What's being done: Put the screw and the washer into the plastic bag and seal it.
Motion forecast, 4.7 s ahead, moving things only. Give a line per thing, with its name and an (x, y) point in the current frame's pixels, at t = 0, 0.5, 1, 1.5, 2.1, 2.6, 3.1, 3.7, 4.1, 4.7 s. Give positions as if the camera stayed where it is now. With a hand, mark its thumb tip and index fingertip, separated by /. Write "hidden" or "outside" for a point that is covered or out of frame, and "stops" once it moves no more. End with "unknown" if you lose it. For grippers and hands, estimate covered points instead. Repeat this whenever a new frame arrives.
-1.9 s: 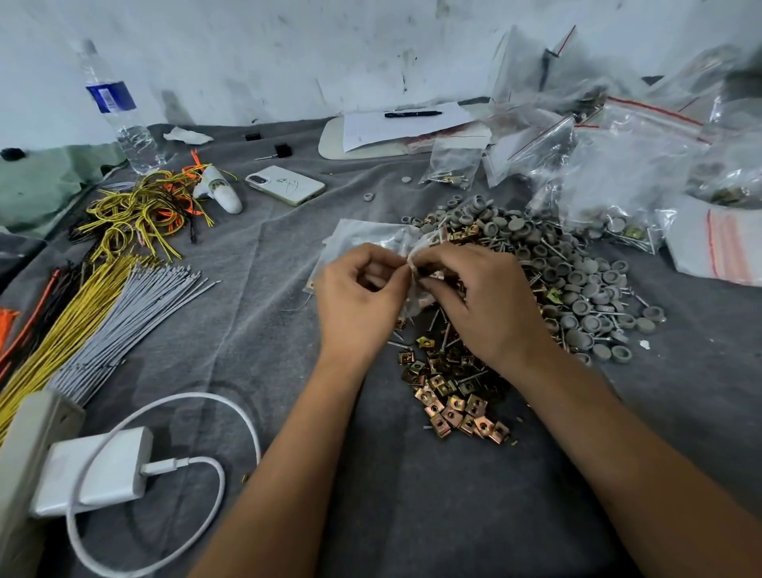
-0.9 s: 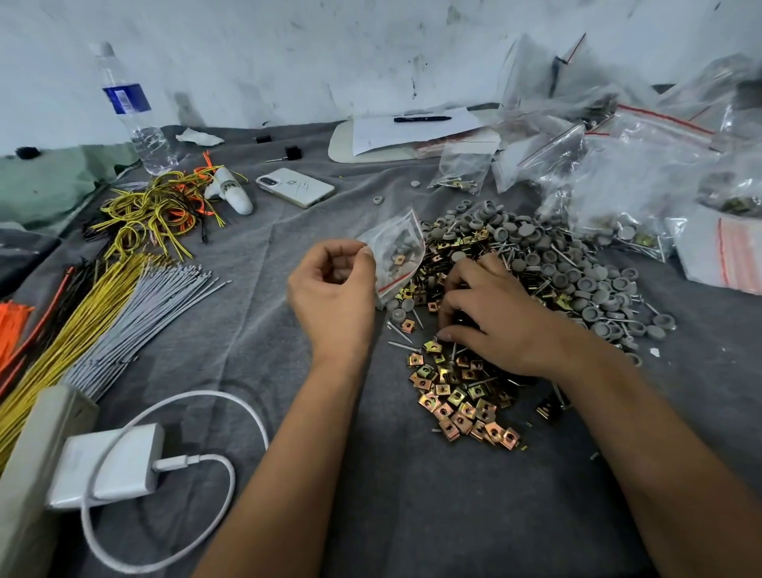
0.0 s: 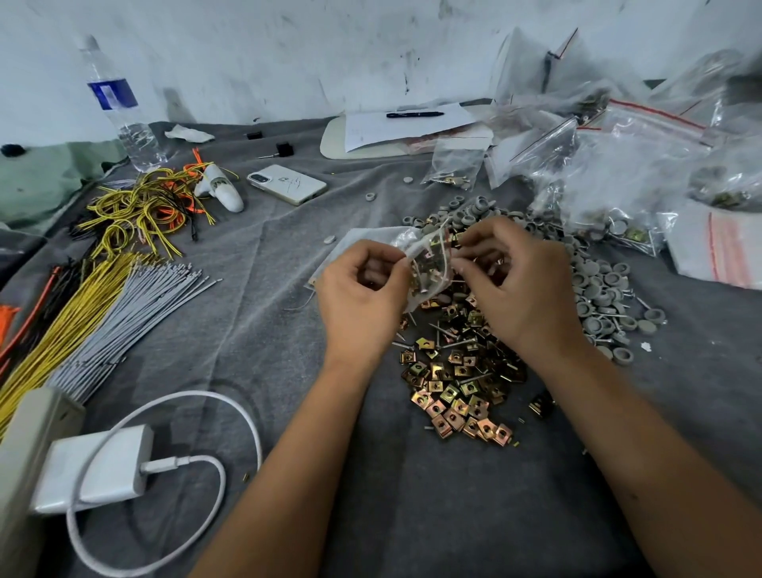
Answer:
clear zip bag of hardware with red seal: (393, 250) (383, 247) (391, 249) (378, 243) (404, 252) (365, 248) (365, 247) (370, 258) (369, 258) (364, 251)
thin silver screw: (402, 346) (390, 343) (416, 269) (426, 274) hidden hidden hidden hidden hidden hidden
thin silver screw: (391, 329) (391, 329) (391, 329) (391, 329) (391, 329) (392, 329) (413, 271) hidden hidden hidden
left hand: (401, 265)/(405, 262) (350, 245)/(353, 242) (365, 250)/(366, 246) (411, 266)/(411, 265) (394, 257)/(397, 255) (329, 243)/(329, 242) (329, 245)/(329, 243) (437, 282)/(439, 278) (425, 271)/(428, 273) (325, 244)/(328, 244)
right hand: (455, 260)/(461, 240) (382, 350)/(398, 334) (423, 268)/(428, 268) (431, 277)/(436, 268) (417, 278)/(439, 271) (388, 317)/(407, 314) (418, 275)/(427, 278) (452, 281)/(436, 269) (460, 249)/(462, 244) (396, 314)/(420, 304)

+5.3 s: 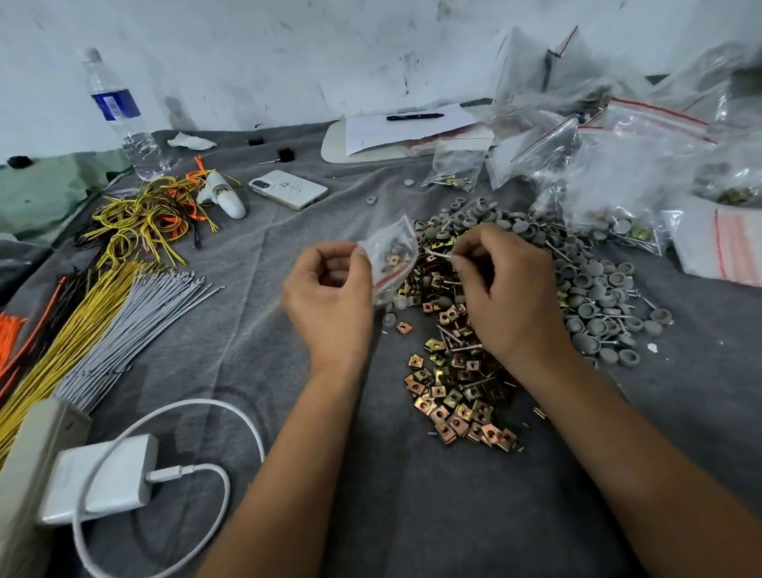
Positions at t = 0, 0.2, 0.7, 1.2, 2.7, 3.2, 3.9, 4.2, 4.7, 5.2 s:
clear zip bag of hardware with red seal: (389, 256) (390, 249) (368, 259) (372, 267) (365, 264) (375, 263) (427, 259) (379, 277) (477, 232) (455, 248)
thin silver screw: (438, 254) (426, 272) hidden hidden hidden hidden hidden hidden hidden hidden
left hand: (355, 252)/(358, 252) (402, 267)/(404, 269) (421, 270)/(423, 270) (439, 295)/(443, 296) (422, 277)/(425, 276) (441, 276)/(440, 276) (405, 246)/(389, 245) (372, 231)/(362, 236) (457, 270)/(465, 269) (429, 281)/(438, 284)
right hand: (460, 256)/(458, 251) (440, 279)/(435, 269) (438, 278)/(437, 262) (444, 326)/(444, 307) (465, 270)/(461, 266) (452, 283)/(450, 271) (463, 250)/(449, 213) (419, 286)/(417, 246) (511, 209)/(516, 218) (497, 226)/(486, 256)

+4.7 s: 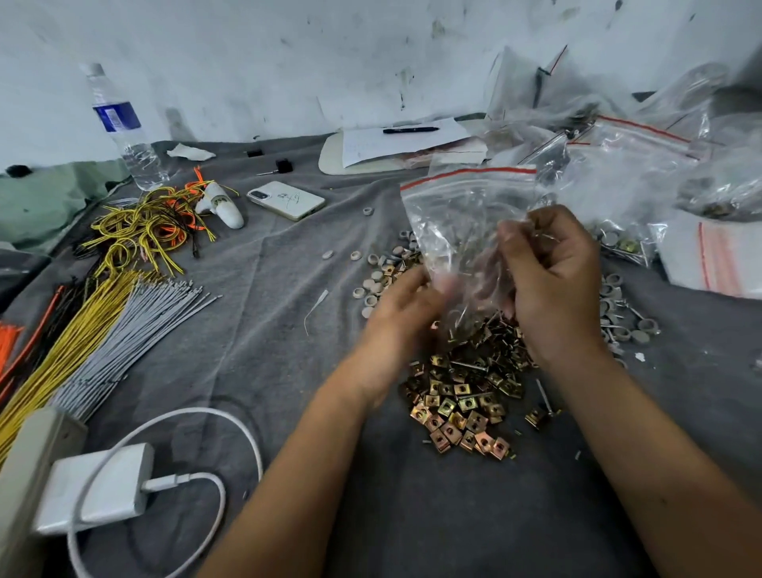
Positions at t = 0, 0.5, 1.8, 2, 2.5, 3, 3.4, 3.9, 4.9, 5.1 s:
clear zip bag of hardware with red seal: (469, 244) (448, 259) (471, 356) (461, 347) (453, 342) (459, 331) (457, 356) stops
left hand: (450, 281)/(458, 280) (423, 291)/(432, 294) (434, 294)/(440, 302) (417, 289)/(419, 301) (403, 286)/(404, 285) (404, 282)/(396, 283) (432, 281)/(427, 275) (433, 294)/(425, 278) (438, 289)/(426, 296) (431, 290)/(423, 291)
right hand: (501, 222)/(506, 232) (488, 238)/(478, 267) (520, 215)/(477, 259) (525, 208)/(478, 263) (474, 253)/(471, 273) (493, 241)/(485, 243) (446, 279)/(445, 273) (442, 291)/(443, 280) (441, 290)/(444, 283) (445, 286)/(445, 276)

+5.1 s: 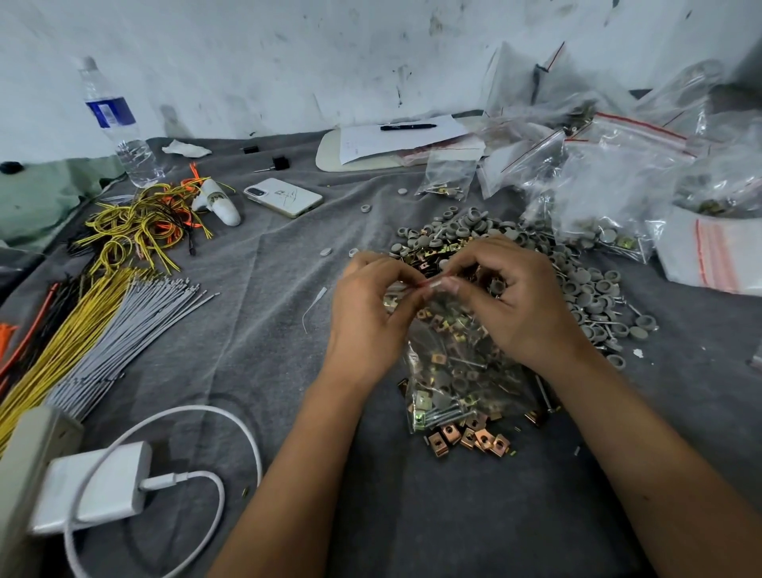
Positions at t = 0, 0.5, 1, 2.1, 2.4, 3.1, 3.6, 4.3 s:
clear zip bag of hardware with red seal: (458, 358) (457, 352) (457, 342) (455, 344) (456, 350) (454, 364) (463, 282) (619, 182)
left hand: (430, 287)/(422, 288) (416, 289)/(408, 286) (411, 282)/(404, 281) (407, 272)/(400, 275) (421, 288)/(415, 285) (437, 297)/(431, 296) (447, 195)/(448, 181) (622, 244)/(614, 204)
right hand: (444, 283)/(445, 273) (460, 270)/(461, 265) (476, 252)/(478, 247) (473, 259)/(474, 261) (457, 277)/(458, 271) (447, 291)/(446, 286) (464, 261)/(458, 263) (667, 240)/(659, 222)

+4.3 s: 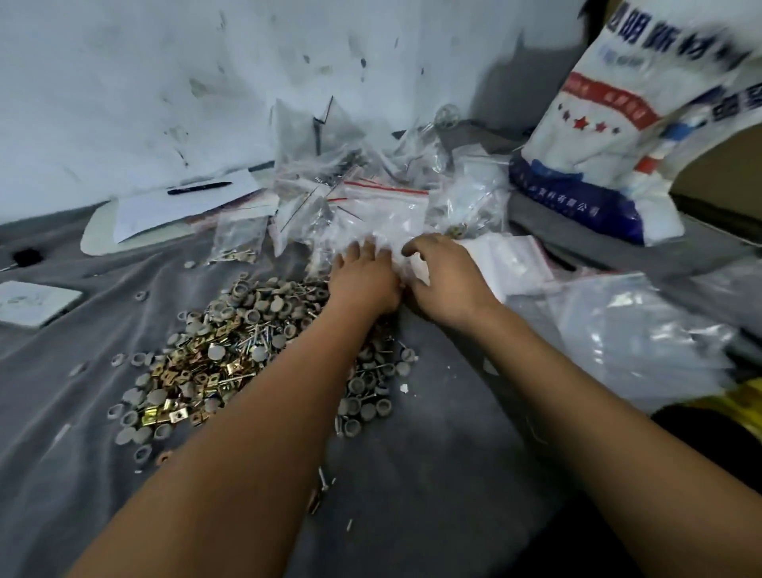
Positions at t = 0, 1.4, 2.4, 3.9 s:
clear zip bag with red seal: (476, 265) (170, 324) (72, 396) (54, 442)
left hand: (393, 278)/(382, 243) (207, 319)/(225, 330) (142, 368)/(150, 364) (207, 380)/(203, 382)
right hand: (412, 276)/(405, 259) (262, 266)/(237, 266) (173, 416)/(166, 380) (193, 353)/(203, 370)

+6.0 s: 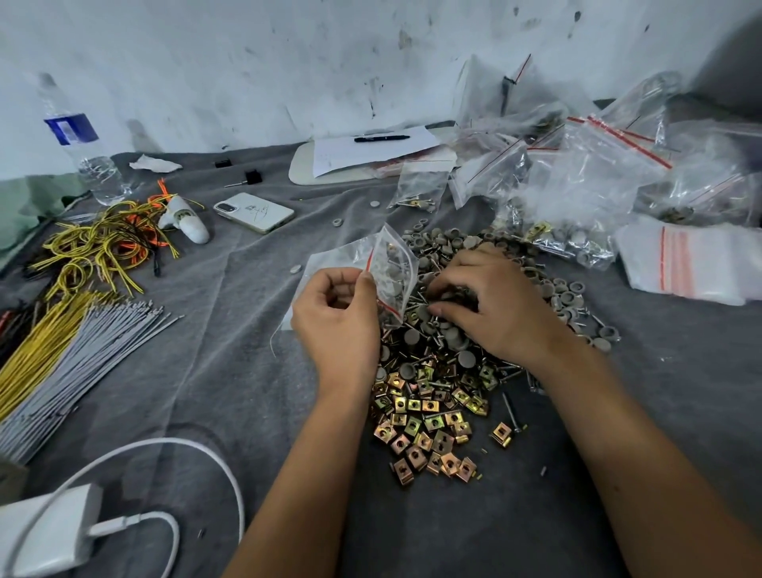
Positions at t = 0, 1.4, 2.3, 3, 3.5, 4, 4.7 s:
left hand: (361, 277)/(367, 279) (392, 276)/(396, 283) (373, 279)/(378, 281) (389, 278)/(393, 283) (381, 277)/(384, 281) (392, 277)/(397, 281) (373, 276)/(378, 281)
right hand: (429, 306)/(430, 290) (429, 291)/(418, 276) (443, 294)/(451, 294) (437, 304)/(400, 277) (433, 308)/(449, 307) (427, 293)/(411, 276) (434, 319)/(429, 306)

